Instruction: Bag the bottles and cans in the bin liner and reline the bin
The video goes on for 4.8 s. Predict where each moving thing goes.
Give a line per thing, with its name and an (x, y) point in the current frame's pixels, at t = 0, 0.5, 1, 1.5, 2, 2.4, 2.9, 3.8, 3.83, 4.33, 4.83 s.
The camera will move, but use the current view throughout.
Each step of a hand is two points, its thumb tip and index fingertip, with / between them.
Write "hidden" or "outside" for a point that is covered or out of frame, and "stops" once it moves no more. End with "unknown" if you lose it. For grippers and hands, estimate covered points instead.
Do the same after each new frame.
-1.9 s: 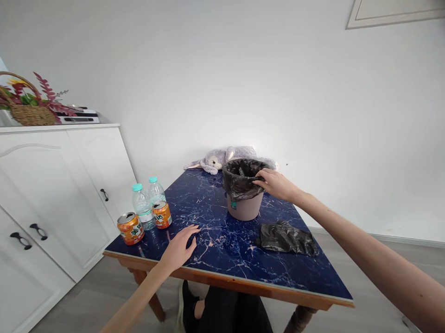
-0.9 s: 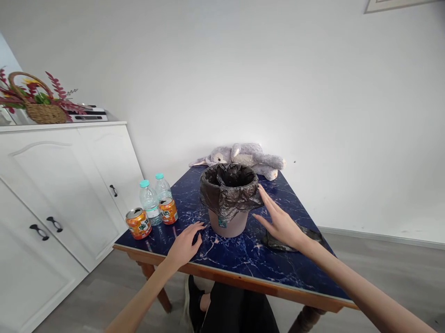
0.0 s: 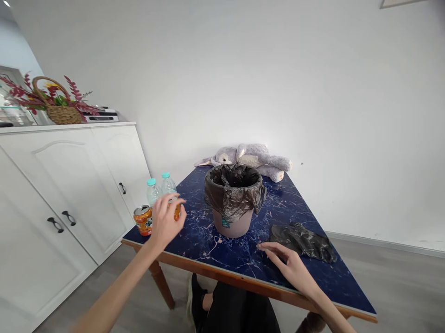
clear water bottle with teal cap: (169, 188) (172, 190) (195, 153) (234, 178) (250, 180) stops
clear water bottle with teal cap: (154, 195) (154, 195) (154, 195) (154, 195) (154, 195) (157, 198) (217, 152) (231, 181) stops
orange soda can: (177, 212) (177, 212) (177, 212) (177, 212) (177, 212) (177, 212) (177, 212) (177, 212) (177, 212) (175, 205) (224, 166)
left hand: (183, 206)/(186, 202) (174, 178)/(174, 173) (179, 149)/(176, 140) (223, 176)/(227, 173) (165, 182)/(159, 173) (156, 183)/(152, 181) (205, 145)/(202, 131) (192, 165)/(190, 159) (189, 168)/(186, 163) (180, 200)/(175, 191) (227, 171)/(221, 148)

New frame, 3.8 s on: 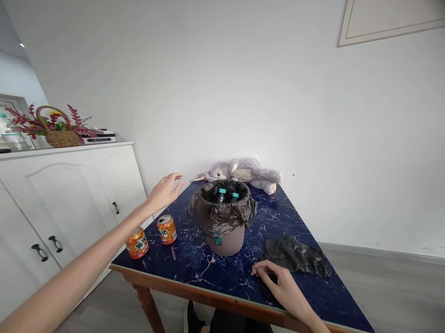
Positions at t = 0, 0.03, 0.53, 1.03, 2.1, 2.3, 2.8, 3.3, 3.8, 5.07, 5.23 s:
mauve plastic waste bin: (225, 223) (225, 223) (225, 223) (225, 223) (225, 223) (225, 223) (225, 223) (225, 223) (225, 223) (224, 239) (224, 239)
orange soda can: (167, 229) (167, 229) (167, 225) (209, 186) hidden hidden hidden hidden hidden hidden hidden
orange soda can: (137, 243) (137, 243) (137, 243) (137, 243) (138, 244) (153, 230) (205, 178) (238, 213) stops
thin black bin liner: (224, 207) (224, 207) (224, 207) (224, 207) (224, 207) (224, 207) (224, 207) (224, 207) (224, 207) (224, 225) (224, 225)
left hand: (185, 184)/(184, 178) (182, 187)/(180, 182) (174, 219)/(170, 210) (216, 190)/(211, 168) (147, 240)/(140, 224) unknown
right hand: (257, 268)/(253, 272) (257, 268)/(253, 272) (257, 269)/(254, 273) (257, 270)/(254, 273) (258, 271)/(255, 272) (259, 270)/(254, 273) (259, 269)/(254, 272) (259, 268)/(255, 272) (260, 263)/(254, 266) (254, 203)/(265, 213) (263, 209)/(265, 218)

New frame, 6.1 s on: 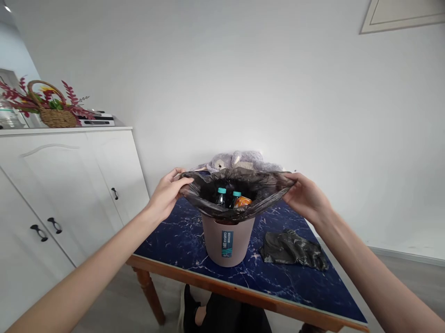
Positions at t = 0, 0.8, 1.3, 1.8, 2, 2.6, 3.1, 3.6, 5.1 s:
thin black bin liner: (234, 196) (236, 201) (237, 196) (241, 204) (240, 209) (228, 210) (233, 197) (237, 180) (234, 193)
left hand: (197, 179)/(187, 176) (194, 181)/(190, 187) (198, 170)/(190, 164) (181, 200)/(177, 192) (176, 218)/(176, 207) (193, 248)/(190, 206) (199, 180)/(211, 179) (183, 159)/(195, 157) (200, 182)/(208, 178)
right hand: (282, 175)/(286, 178) (288, 189)/(279, 190) (281, 179)/(285, 173) (303, 203)/(309, 193) (309, 221)/(313, 212) (261, 257)/(260, 235) (277, 181)/(266, 184) (307, 162)/(297, 169) (285, 176)/(278, 181)

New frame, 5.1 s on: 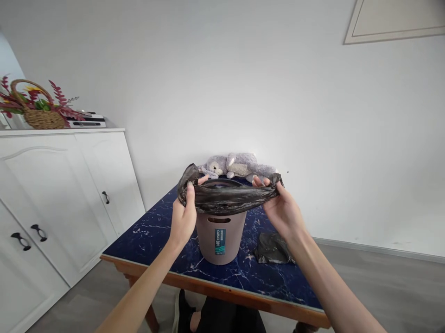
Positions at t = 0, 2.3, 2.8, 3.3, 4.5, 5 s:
thin black bin liner: (228, 196) (222, 182) (216, 191) (222, 194) (220, 198) (218, 199)
left hand: (194, 185)/(203, 181) (211, 178)/(221, 183) (207, 194)/(189, 178) (217, 192)/(218, 190) unknown

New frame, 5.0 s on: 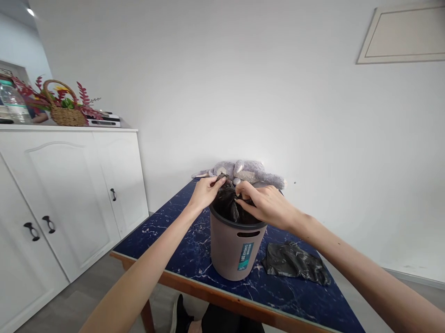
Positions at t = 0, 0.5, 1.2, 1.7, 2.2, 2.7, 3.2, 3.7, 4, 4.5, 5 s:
mauve plastic waste bin: (236, 240) (236, 240) (236, 240) (239, 238) (238, 231) (219, 213) stops
thin black bin liner: (233, 203) (239, 207) (239, 200) (245, 193) (291, 177) (289, 215) (284, 220) stops
spare black plastic bag: (296, 263) (296, 263) (296, 263) (296, 263) (296, 263) (296, 263) (296, 263) (285, 256) (293, 248) (278, 260) (254, 265)
left hand: (228, 178)/(222, 192) (216, 179)/(214, 190) (232, 219)/(218, 186) (239, 232)/(219, 191) (241, 231)/(223, 211) (224, 212)/(210, 198) (205, 237)/(184, 210) (200, 259)/(194, 242) (223, 265)/(224, 256) (245, 254)/(250, 250) (220, 243)/(226, 247)
right hand: (241, 199)/(239, 196) (256, 210)/(254, 205) (240, 190)/(242, 191) (248, 171)/(248, 170) (325, 162)/(326, 165) (313, 205)/(315, 207) (306, 220)/(306, 221) (296, 264)/(295, 257) (294, 256)/(294, 247) (295, 254)/(295, 245) (275, 300)/(274, 258)

